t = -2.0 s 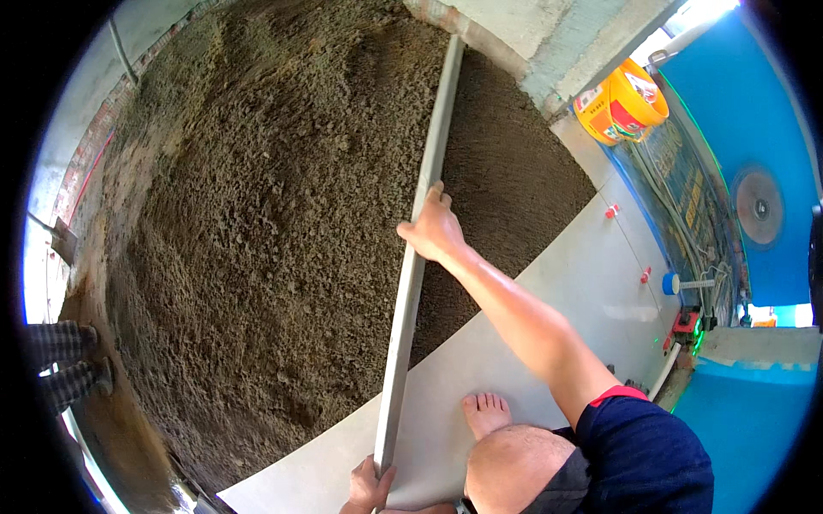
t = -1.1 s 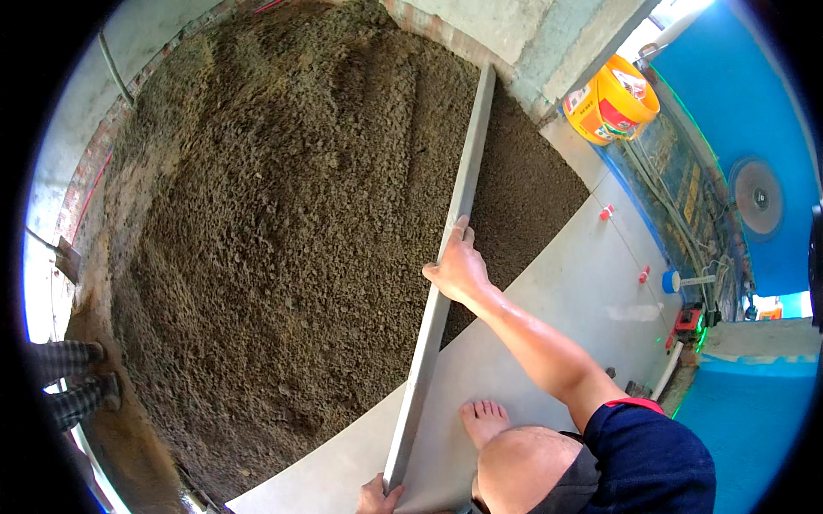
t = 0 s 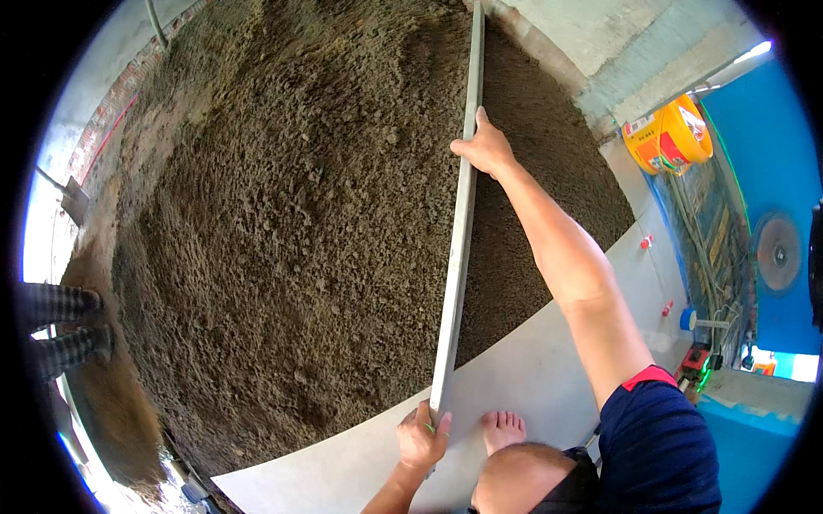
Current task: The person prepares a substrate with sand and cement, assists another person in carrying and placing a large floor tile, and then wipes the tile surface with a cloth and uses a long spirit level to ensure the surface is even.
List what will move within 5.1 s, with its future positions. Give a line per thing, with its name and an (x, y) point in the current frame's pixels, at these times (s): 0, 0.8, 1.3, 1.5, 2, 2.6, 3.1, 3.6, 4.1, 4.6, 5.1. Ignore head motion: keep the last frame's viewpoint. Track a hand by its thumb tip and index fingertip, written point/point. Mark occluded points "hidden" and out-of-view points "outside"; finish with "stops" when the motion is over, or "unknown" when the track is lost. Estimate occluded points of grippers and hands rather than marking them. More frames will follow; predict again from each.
long aluminium screed bar: (464, 206) (419, 221) (437, 240) (388, 236) (419, 228) (434, 270) (465, 218) (512, 243) (441, 258) (310, 289) (371, 254)
left hand: (450, 419)/(434, 417) (424, 475)/(414, 461) (440, 472)/(423, 456) (434, 458)/(410, 435) (463, 427)/(440, 402) (441, 466)/(425, 436) (463, 406)/(448, 375) (466, 463)/(455, 435) (464, 462)/(442, 437) (438, 471)/(408, 455) (442, 476)/(415, 452)
right hand: (457, 150)/(487, 112) (413, 218)/(437, 164) (431, 259)/(456, 231) (374, 226)/(397, 201) (415, 185)/(431, 161) (434, 234)/(458, 208) (455, 159)/(475, 136) (503, 239)/(526, 218) (430, 236)/(457, 192) (306, 275)/(318, 229) (360, 265)/(382, 224)

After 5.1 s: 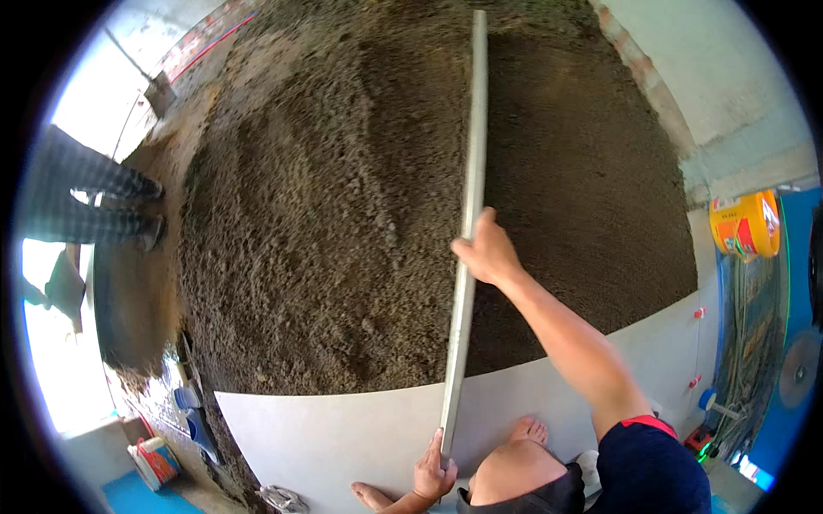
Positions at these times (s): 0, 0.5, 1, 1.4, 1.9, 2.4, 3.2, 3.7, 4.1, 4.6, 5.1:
long aluminium screed bar: (469, 234) (414, 219) (559, 106) (391, 242) (463, 283) (495, 160) (545, 166) (540, 238) (616, 167) (668, 253) (655, 220)
left hand: (450, 463)/(435, 432) (447, 453)/(425, 424) (551, 388)/(543, 352) (527, 313)/(515, 315) (560, 339)/(549, 342) (502, 151)/(492, 163) (579, 185)/(549, 176) (613, 312)/(585, 302) (638, 183)/(611, 166) (680, 315)/(666, 296) (671, 264)/(652, 238)
right hand: (460, 241)/(488, 211) (401, 226)/(423, 188) (561, 323)/(554, 254) (603, 405)/(598, 362) (655, 422)/(660, 410) (627, 354)/(634, 345) (637, 354)/(648, 345) (643, 424)/(648, 413) (641, 362)/(649, 358) (631, 446)/(634, 447) (644, 414)/(650, 410)

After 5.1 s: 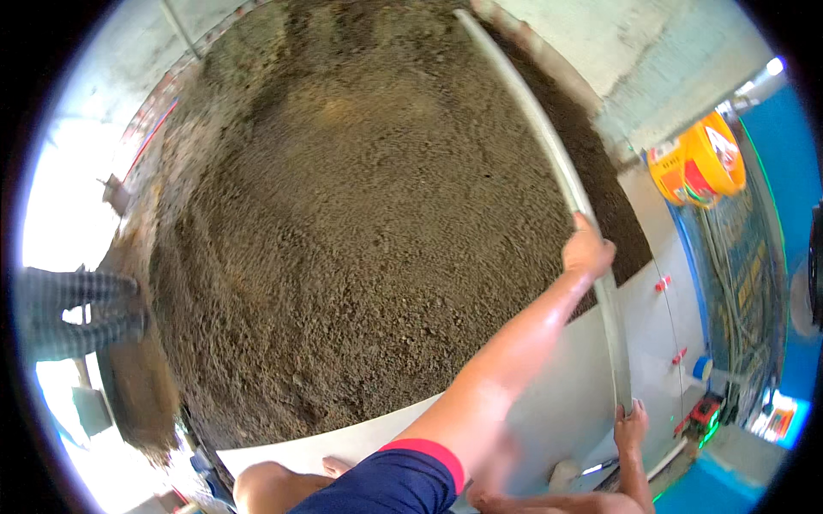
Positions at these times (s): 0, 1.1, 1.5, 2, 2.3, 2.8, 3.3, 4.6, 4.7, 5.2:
long aluminium screed bar: (576, 199) (487, 218) (462, 237) (387, 325) (379, 319) (361, 324) (387, 367) (349, 385) (336, 359) (286, 295)
left hand: (604, 244)/(574, 221) (547, 302)/(515, 292) (523, 307)/(483, 293) (474, 374)/(440, 375) (441, 388)/(426, 362) (318, 342)/(318, 326) (393, 398)/(391, 392) (333, 408)/(331, 400) (312, 380)/(312, 371) (254, 304)/(256, 297)
right hand: (620, 408)/(626, 402) (612, 427)/(618, 413) (610, 426)/(614, 412) (630, 403)/(622, 389) (636, 383)/(631, 371) (628, 339)/(619, 322) (669, 350)/(657, 336) (630, 345)/(625, 334) (617, 349)/(614, 335) (550, 369)/(549, 354)

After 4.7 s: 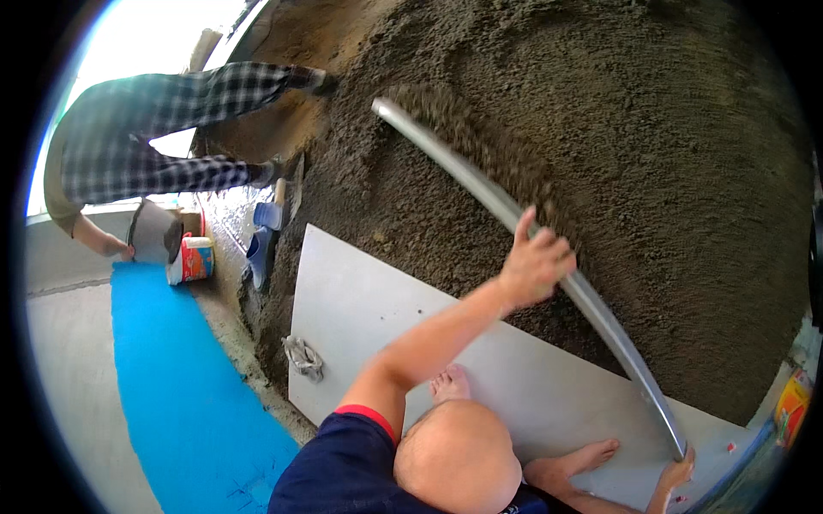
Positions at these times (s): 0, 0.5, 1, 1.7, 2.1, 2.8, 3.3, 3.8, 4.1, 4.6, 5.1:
long aluminium screed bar: (550, 254) (595, 169) (589, 235) (647, 153) (603, 252) (720, 187) (714, 244) (596, 162) (568, 195) (527, 237) (527, 264)
left hand: (553, 266)/(569, 261) (568, 145)/(580, 143) (642, 359)/(619, 279) (688, 202)/(673, 187) (648, 376)/(644, 350) (737, 215)/(728, 196) (721, 330)/(719, 307) (623, 200)/(611, 186) (603, 289)/(593, 271) (559, 320)/(550, 304) (555, 342)/(543, 324)
right hand: (683, 454)/(691, 444) (668, 427)/(677, 417) (643, 472)/(657, 457) (692, 393)/(705, 383) (627, 492)/(641, 480) (687, 406)/(695, 406) (630, 471)/(641, 471) (629, 411)/(640, 405) (635, 447)/(651, 437) (650, 460)/(661, 447) (669, 460)/(673, 450)

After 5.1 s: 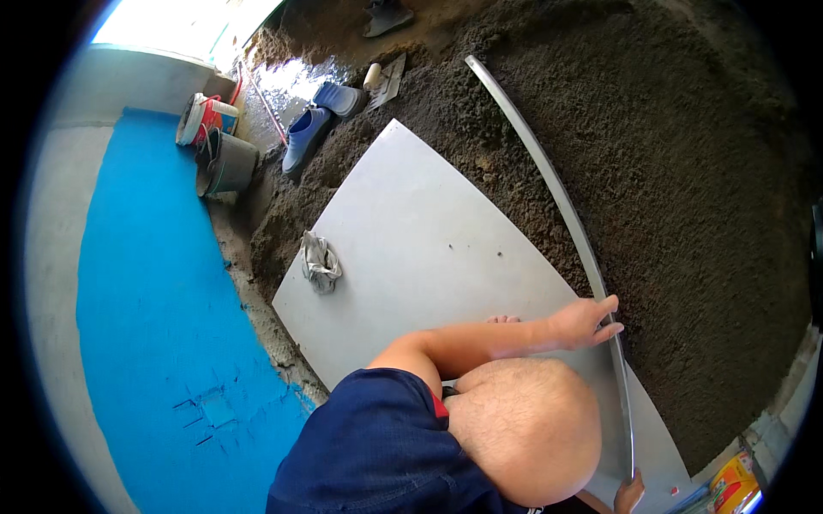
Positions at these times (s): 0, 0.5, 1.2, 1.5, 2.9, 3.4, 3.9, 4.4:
long aluminium screed bar: (586, 254) (566, 253) (588, 199) (615, 148) (562, 204) (538, 223) (549, 250) (552, 244)
left hand: (617, 330)/(608, 311) (606, 336)/(600, 314) (605, 204)/(597, 189) (622, 134)/(613, 123) (579, 221)/(570, 209) (559, 243)/(550, 232) (587, 317)/(579, 302) (582, 287)/(575, 274)
right hand: (629, 479)/(633, 472) (630, 477)/(637, 467) (625, 429)/(638, 422) (643, 381)/(655, 375) (592, 448)/(607, 430) (594, 456)/(606, 438) (617, 468)/(630, 451) (644, 452)/(653, 435)

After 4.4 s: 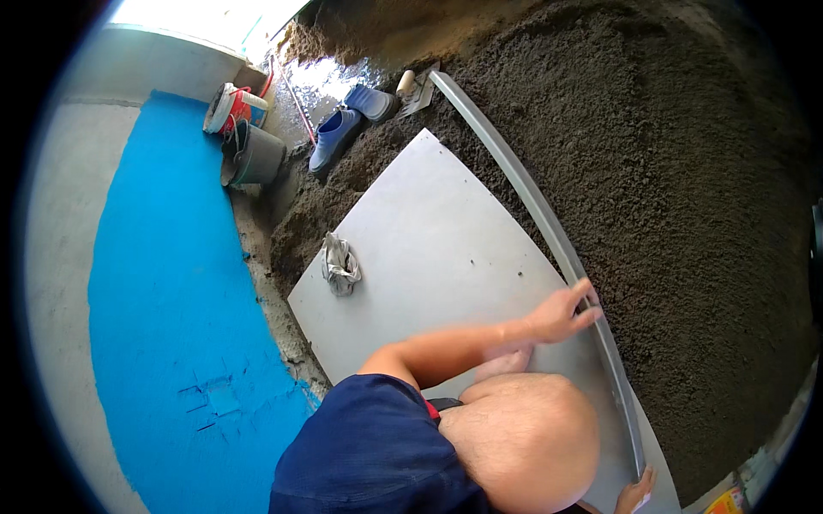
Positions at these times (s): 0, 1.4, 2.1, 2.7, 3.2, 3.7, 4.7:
long aluminium screed bar: (571, 267) (599, 235) (643, 233) (578, 236) (630, 210) (660, 226) (706, 242)
left hand: (597, 314)/(592, 300) (626, 282)/(612, 269) (662, 241)/(656, 222) (604, 252)/(596, 230) (646, 266)/(635, 238) (667, 284)/(657, 257) (686, 308)/(684, 270)
right hand: (640, 480)/(650, 464) (612, 483)/(614, 477) (617, 458)/(627, 455) (593, 483)/(606, 465) (583, 436)/(606, 416) (573, 444)/(600, 424) (532, 443)/(565, 432)

